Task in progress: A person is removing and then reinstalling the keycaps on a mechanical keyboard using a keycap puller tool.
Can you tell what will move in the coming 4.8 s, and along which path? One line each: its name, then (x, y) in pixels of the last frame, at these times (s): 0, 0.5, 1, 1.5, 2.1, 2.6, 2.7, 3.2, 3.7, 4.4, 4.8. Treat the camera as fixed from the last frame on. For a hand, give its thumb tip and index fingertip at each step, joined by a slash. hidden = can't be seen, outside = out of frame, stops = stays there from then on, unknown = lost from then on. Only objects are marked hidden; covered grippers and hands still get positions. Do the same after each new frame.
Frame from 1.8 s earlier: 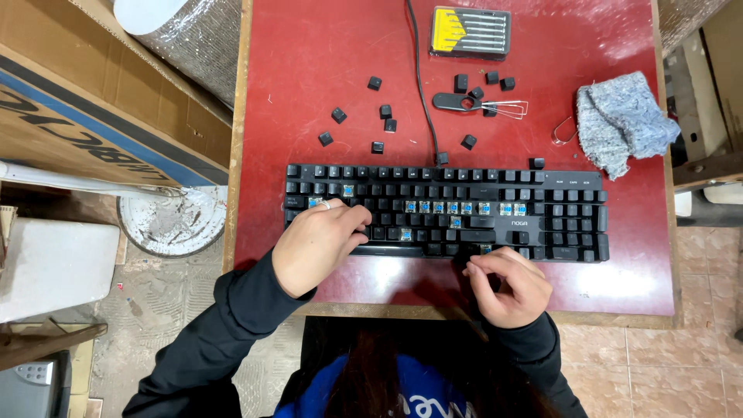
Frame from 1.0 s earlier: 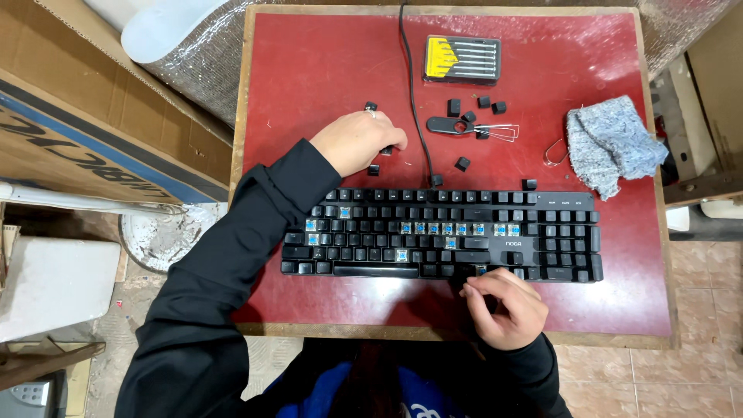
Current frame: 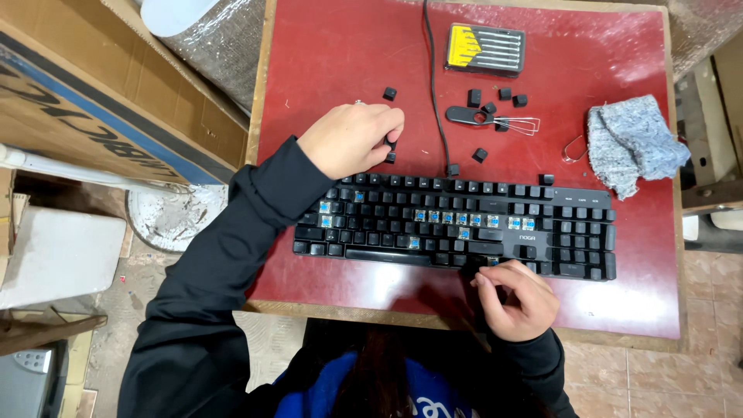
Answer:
black keycap: (389, 142) hidden hidden hidden hidden hidden hidden hidden (324, 220) stops
black keycap: (355, 122) (355, 122) (355, 122) (355, 122) (355, 122) (355, 122) (355, 122) (355, 122) (355, 122) (362, 138) (360, 180)
left hand: (378, 145)/(385, 140) (321, 225)/(320, 219) (322, 229)/(324, 220) (324, 228)/(327, 214) (324, 225)/(320, 220) (326, 221)/(323, 216) (325, 221)/(322, 215) (326, 224)/(323, 213) (353, 156)/(347, 145) (356, 147)/(358, 116) (351, 199)/(360, 173)

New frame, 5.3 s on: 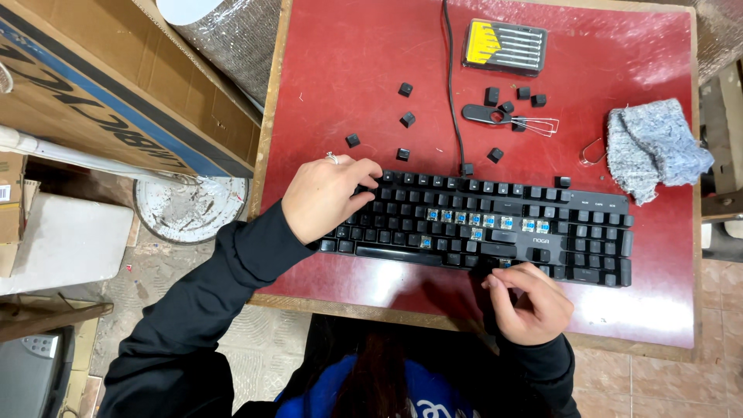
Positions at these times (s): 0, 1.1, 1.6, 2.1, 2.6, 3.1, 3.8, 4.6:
black keycap: (405, 88) (407, 90) (397, 92) hidden hidden hidden hidden (333, 201)
left hand: (369, 194)/(374, 178) (388, 95)/(410, 95) (388, 96)/(401, 94) (340, 198)/(346, 200) (330, 205)/(343, 206) (347, 196)/(347, 192) (330, 211)/(340, 200) (332, 207)/(338, 199)

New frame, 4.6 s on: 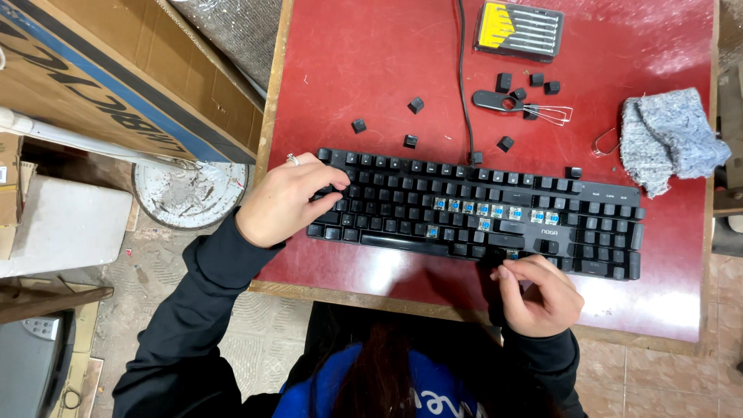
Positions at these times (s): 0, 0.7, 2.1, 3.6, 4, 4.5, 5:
left hand: (337, 193)/(344, 184) (341, 195)/(343, 189) (337, 189)/(340, 186) (339, 194)/(348, 196) (337, 197)/(346, 194) (354, 148)/(361, 146) (401, 140)/(425, 148)

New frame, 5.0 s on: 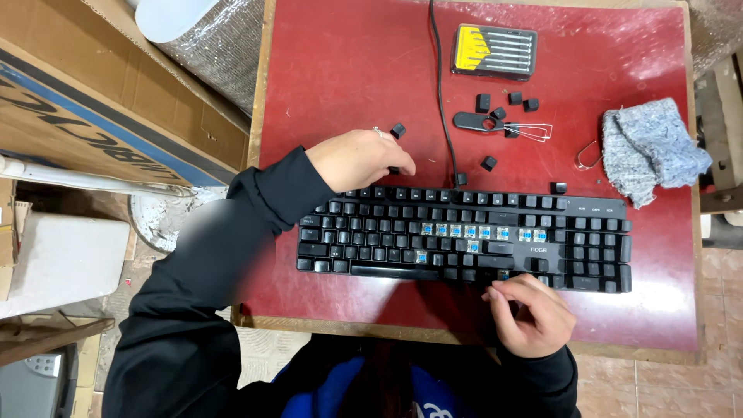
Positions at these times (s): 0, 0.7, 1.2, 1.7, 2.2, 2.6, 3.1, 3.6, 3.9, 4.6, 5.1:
black keycap: (395, 170) hidden hidden hidden (431, 228) stops
left hand: (383, 166)/(408, 174) (416, 226)/(416, 217) (435, 234)/(432, 226) (428, 235)/(432, 235) (435, 238)/(434, 239) (403, 205)/(408, 210) (397, 238)/(393, 236) (407, 250)/(403, 243) (407, 248)/(404, 244) (423, 278)/(416, 268) (443, 329)/(435, 315)
right hand: (493, 284)/(494, 286) (493, 289)/(494, 285) (497, 294)/(497, 291) (502, 298)/(501, 295) (501, 295)/(502, 294) (515, 292)/(511, 295) (511, 286)/(510, 290) (509, 282)/(509, 285) (510, 282)/(509, 286) (505, 281)/(506, 283) (542, 285)/(549, 290)

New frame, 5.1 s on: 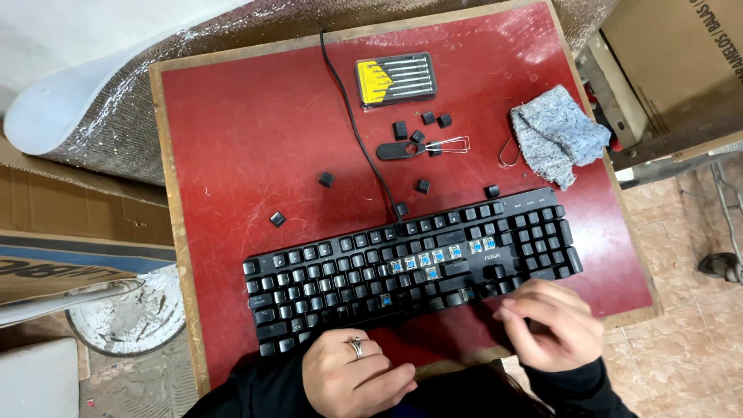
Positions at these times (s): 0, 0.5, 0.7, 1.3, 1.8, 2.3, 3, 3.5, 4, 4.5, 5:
black keycap: (423, 185) (423, 185) (423, 185) (425, 189) (467, 269) (472, 294) (460, 291) (430, 275) hidden hidden hidden
left hand: (416, 382)/(406, 368) (415, 381)/(406, 367) (412, 379)/(403, 367) (412, 376)/(402, 364) (377, 359)/(360, 304) (232, 277)/(274, 214) (390, 379)/(385, 346) (389, 377)/(385, 344) (395, 365)/(389, 332) (417, 333)/(414, 307) (439, 318)/(435, 292)
right hand: (497, 301)/(504, 305) (464, 166)/(457, 158) (446, 182)/(426, 179) (430, 193)/(419, 187) (480, 290)/(474, 280) (473, 302)/(472, 292) (466, 301)/(466, 296) (438, 283)/(437, 279) (471, 269)/(441, 272) (457, 279)/(438, 273) (456, 275)/(436, 271)

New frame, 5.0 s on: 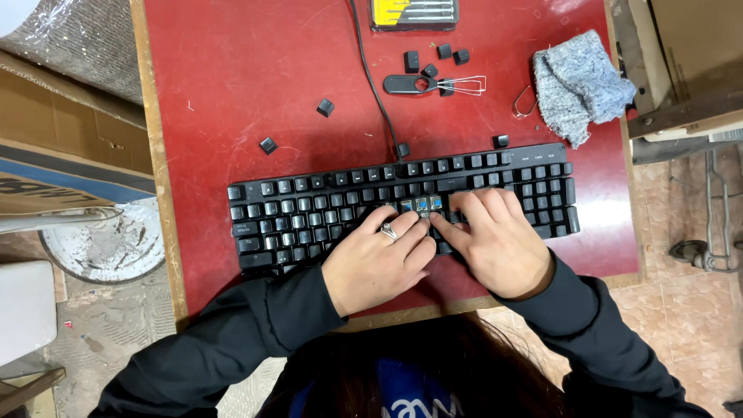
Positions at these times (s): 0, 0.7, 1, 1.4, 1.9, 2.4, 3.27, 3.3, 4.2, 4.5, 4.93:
black keycap: hidden hidden hidden (505, 249) (484, 260) (488, 256) (485, 260) (486, 260) (479, 264) stops
black wire keycap puller: (431, 84) (431, 84) (431, 84) (431, 84) (431, 84) (431, 84) (431, 84) (431, 84) (431, 84) (435, 88) (438, 108)
left hand: (430, 264)/(430, 238) (423, 246)/(421, 240) (423, 243)/(421, 237) (393, 213)/(394, 206) (319, 164)/(305, 157) (289, 142)/(278, 126) (394, 146)/(409, 158) (392, 143)/(407, 157) (396, 139)/(405, 140) (409, 102)/(415, 85) (402, 112)/(411, 99)
right hand: (456, 222)/(434, 217) (463, 220)/(439, 214) (497, 240)/(495, 217) (506, 253)/(521, 262) (490, 266)/(491, 276) (492, 261)/(493, 271) (491, 267)/(490, 276) (491, 267)/(490, 277) (486, 274)/(485, 283) stops

